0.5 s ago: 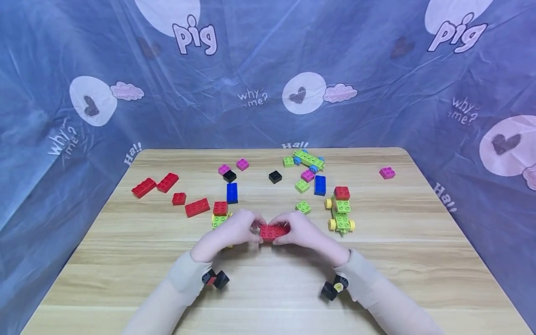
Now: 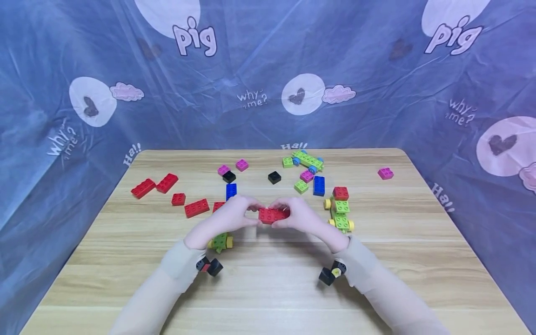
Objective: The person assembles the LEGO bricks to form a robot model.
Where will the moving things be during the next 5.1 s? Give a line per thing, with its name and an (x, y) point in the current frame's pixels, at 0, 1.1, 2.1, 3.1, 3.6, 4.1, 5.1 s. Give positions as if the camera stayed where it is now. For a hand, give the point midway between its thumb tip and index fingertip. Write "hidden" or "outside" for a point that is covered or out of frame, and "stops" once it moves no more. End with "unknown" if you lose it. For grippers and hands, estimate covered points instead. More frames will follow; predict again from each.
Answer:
long red brick assembly: (281, 215) (275, 200) (274, 202) (275, 202) (275, 200) (276, 202) (278, 203)
green wheeled brick assembly with red top: (219, 239) (219, 239) (216, 226) (219, 228) (233, 229) (252, 231) (259, 230)
left hand: (268, 217) (244, 195) (227, 208) (227, 211) (243, 211) (261, 215) (267, 218)
right hand: (274, 219) (266, 202) (265, 205) (266, 204) (265, 203) (267, 205) (269, 207)

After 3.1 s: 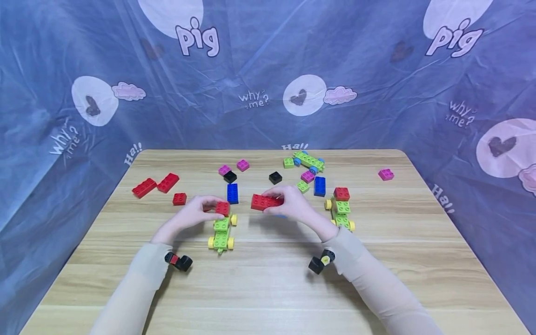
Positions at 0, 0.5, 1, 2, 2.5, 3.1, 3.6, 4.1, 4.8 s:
green wheeled brick assembly with red top: (222, 228) (236, 228) (255, 231) (261, 230) stops
left hand: (229, 211) (244, 211) (263, 215) (268, 218) stops

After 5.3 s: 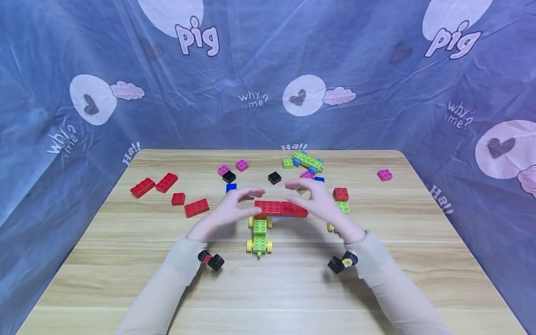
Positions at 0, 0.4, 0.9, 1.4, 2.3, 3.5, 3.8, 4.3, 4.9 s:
long red brick assembly: (281, 208) (281, 208) (281, 208) (282, 209) (282, 208) (280, 208) (277, 205) (271, 200) (268, 200)
green wheeled brick assembly with red top: (342, 207) (342, 207) (342, 207) (342, 207) (341, 210) (340, 206) (333, 207) (316, 210) (299, 221)
left hand: (268, 201) (279, 195) (294, 194) (298, 207) (292, 212) (290, 211) (287, 209) (280, 202) (277, 201)
right hand: (291, 192) (323, 182) (348, 182) (349, 189) (349, 195) (349, 190) (341, 189) (322, 193) (304, 204)

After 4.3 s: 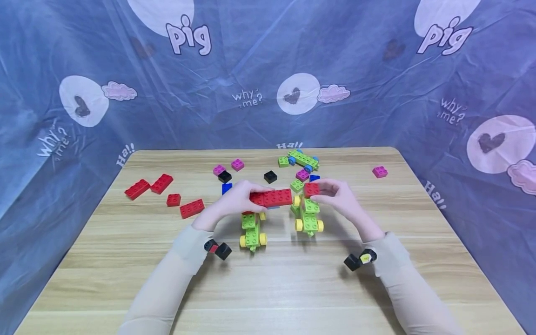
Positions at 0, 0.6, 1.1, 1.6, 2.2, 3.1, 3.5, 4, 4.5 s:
long red brick assembly: (266, 199) (264, 199) (264, 203) (265, 206) (266, 207) stops
green wheeled brick assembly with red top: (310, 209) (294, 220) (290, 224) (287, 228) stops
left hand: (276, 201) (272, 200) (272, 205) (273, 208) (276, 210) (278, 212) (289, 206) stops
right hand: (317, 192) (299, 203) (294, 207) (290, 212) (290, 214) stops

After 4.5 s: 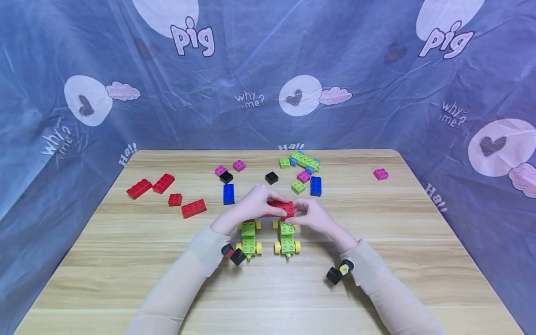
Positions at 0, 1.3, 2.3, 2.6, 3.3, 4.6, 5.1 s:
left hand: (294, 209) (294, 211) (296, 204) (290, 197) (251, 179) (234, 174) (234, 174)
right hand: (292, 217) (293, 218) (292, 219) (291, 218) (287, 207) (268, 210) (269, 211)

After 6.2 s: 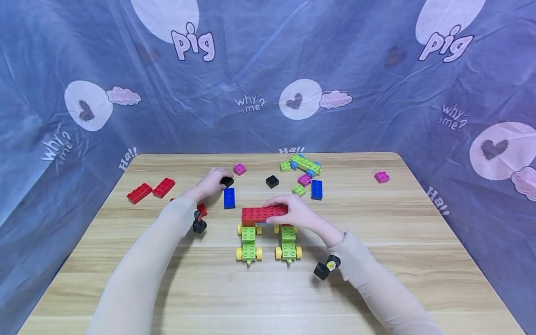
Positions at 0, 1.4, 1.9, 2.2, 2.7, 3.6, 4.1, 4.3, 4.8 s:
black square brick: (226, 181) (237, 178) (238, 188) (239, 194) (239, 207) (240, 209) stops
left hand: (233, 181) (246, 178) (246, 186) (248, 195) (249, 209) stops

